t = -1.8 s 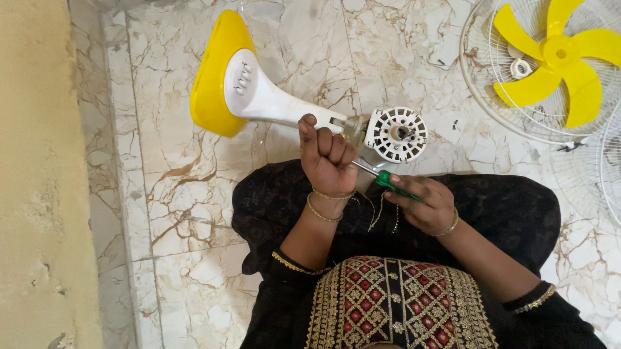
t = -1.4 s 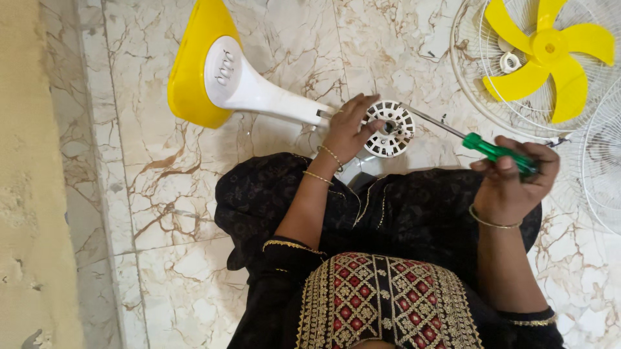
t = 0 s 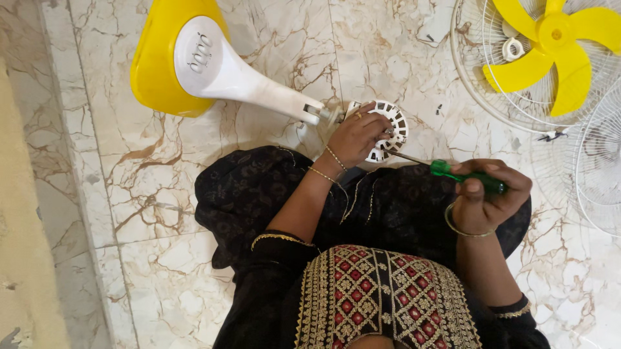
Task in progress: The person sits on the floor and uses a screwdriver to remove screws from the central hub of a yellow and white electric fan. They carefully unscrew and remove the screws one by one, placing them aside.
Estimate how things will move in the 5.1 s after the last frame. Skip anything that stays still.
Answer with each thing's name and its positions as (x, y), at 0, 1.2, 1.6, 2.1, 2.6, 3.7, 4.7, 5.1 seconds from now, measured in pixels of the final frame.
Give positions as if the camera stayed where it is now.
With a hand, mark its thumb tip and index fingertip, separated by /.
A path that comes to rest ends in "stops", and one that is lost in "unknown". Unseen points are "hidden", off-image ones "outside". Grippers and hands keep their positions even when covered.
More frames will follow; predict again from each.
green-handled screwdriver: (439, 168) (399, 152) (403, 144) (398, 150) (392, 149) (474, 150) (417, 146) (421, 147)
left hand: (383, 137)/(386, 130) (384, 140)/(392, 129) (378, 139)/(395, 130) (389, 141)/(396, 134) (385, 141)/(395, 132) (388, 143)/(395, 136) (385, 139)/(393, 122) (375, 140)/(375, 101)
right hand: (473, 181)/(498, 171) (411, 157)/(424, 134) (408, 144)/(432, 125) (394, 155)/(425, 150) (391, 153)/(403, 135) (444, 141)/(457, 141) (400, 139)/(409, 136) (403, 137)/(411, 134)

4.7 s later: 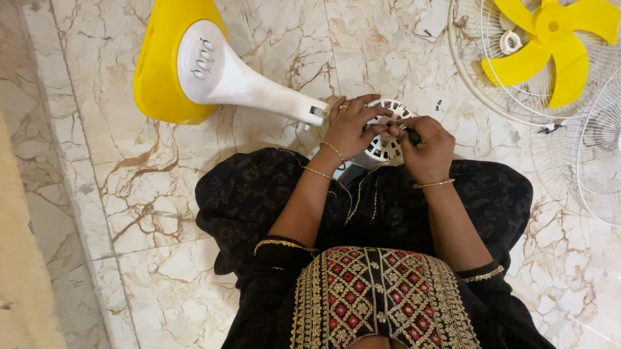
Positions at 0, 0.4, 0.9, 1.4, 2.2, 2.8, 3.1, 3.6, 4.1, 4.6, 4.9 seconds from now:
green-handled screwdriver: (412, 136) (416, 136) (413, 141) (421, 149) (407, 158) (422, 135) (422, 130) (493, 113) (415, 130) (413, 128) (408, 129)
yellow and white fan body with motor hub: (260, 92) (262, 88) (264, 86) (266, 80) (262, 82) (262, 85) (264, 89) (272, 85) (273, 77) (267, 72) (264, 75)
left hand: (381, 130)/(388, 113) (371, 131)/(369, 92) (372, 163)/(377, 93) (370, 158)/(381, 94) (374, 155)/(378, 94) (391, 143)/(399, 108) (392, 134)/(398, 123) (396, 130)/(406, 119) (388, 126)/(398, 120) (380, 120)/(391, 116) (379, 120)/(387, 116)
right hand: (395, 129)/(404, 126) (398, 128)/(405, 124) (398, 135)/(401, 127) (390, 150)/(390, 137) (393, 147)/(395, 136) (408, 134)/(405, 122) (411, 130)/(404, 120) (464, 96)/(468, 94) (393, 151)/(403, 92) (389, 143)/(405, 85) (385, 143)/(398, 91)

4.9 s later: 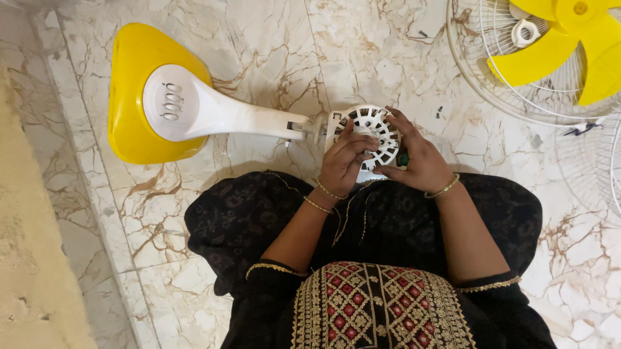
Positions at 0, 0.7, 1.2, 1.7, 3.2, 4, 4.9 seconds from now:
green-handled screwdriver: (403, 158) (401, 156) (404, 158) (410, 153) hidden (399, 155) (437, 152)
left hand: (366, 151)/(373, 147) (367, 149)/(373, 146) (367, 149)/(373, 147) (369, 150)/(371, 142) (377, 156)/(381, 122) (369, 149)/(371, 137) (369, 146)/(369, 139)
right hand: (378, 173)/(388, 117) (376, 171)/(385, 115) (373, 168)/(386, 121) (371, 148)/(367, 134) (375, 147)/(370, 140) (374, 144)/(367, 134) (411, 138)/(413, 138)

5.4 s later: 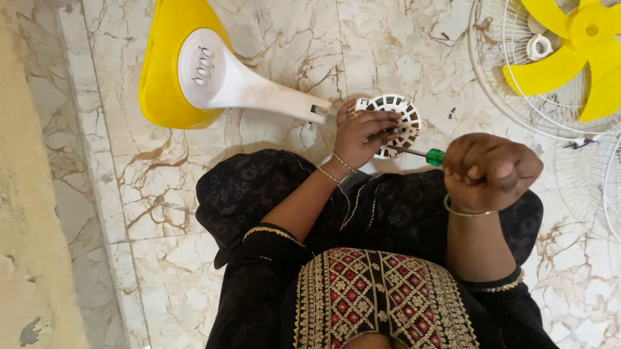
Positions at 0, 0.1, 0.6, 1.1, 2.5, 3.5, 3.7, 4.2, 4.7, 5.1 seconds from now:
green-handled screwdriver: (434, 157) (430, 153) (418, 148) (416, 155) (418, 157) hidden hidden hidden (448, 145) (423, 167)
right hand: (508, 165)/(486, 176) (495, 154)/(474, 167) (465, 130)/(466, 135) (464, 137)/(471, 138) (456, 147)/(465, 144) (397, 135)/(401, 130) (397, 134)/(400, 130) (398, 135)/(400, 129) (419, 133)/(427, 131) (479, 155)/(462, 169)

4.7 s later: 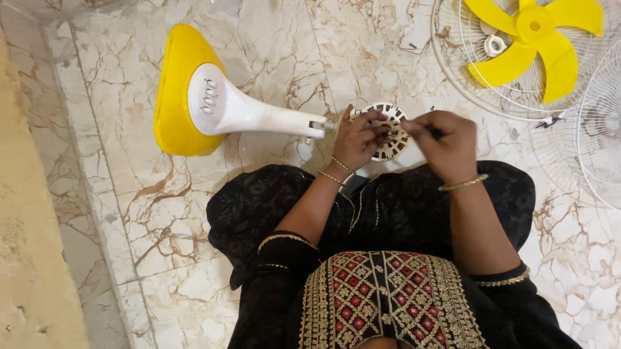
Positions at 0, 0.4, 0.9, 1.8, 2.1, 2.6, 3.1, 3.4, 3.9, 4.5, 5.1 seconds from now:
green-handled screwdriver: (434, 133) (416, 151) (410, 147) (402, 148) (407, 142) (411, 136) hidden hidden hidden hidden hidden
right hand: (407, 127)/(413, 125) (461, 129)/(449, 147) (448, 122)/(437, 136) (429, 142)/(419, 152) (414, 136)/(418, 128) (424, 143)/(426, 132) (404, 148)/(399, 136) (413, 178)/(395, 172) (413, 167)/(395, 165) (415, 158)/(394, 149) (415, 162)/(393, 154)

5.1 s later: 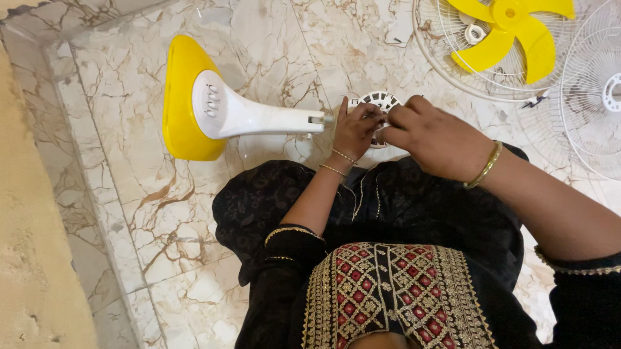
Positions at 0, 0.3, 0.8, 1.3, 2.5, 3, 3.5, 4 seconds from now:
green-handled screwdriver: hidden (401, 125) (451, 89) (395, 124) (400, 131) hidden hidden hidden
left hand: (380, 125)/(385, 119) (376, 127)/(385, 119) (374, 127)/(385, 119) (374, 126)/(381, 120) (381, 137)/(386, 116) (381, 130)/(395, 82) (384, 136)/(403, 100) (379, 140)/(393, 116)
right hand: (406, 146)/(384, 140) (398, 124)/(414, 108) (487, 94)/(498, 82) (379, 119)/(390, 117) (380, 128)/(383, 122) (379, 130)/(382, 125) stops

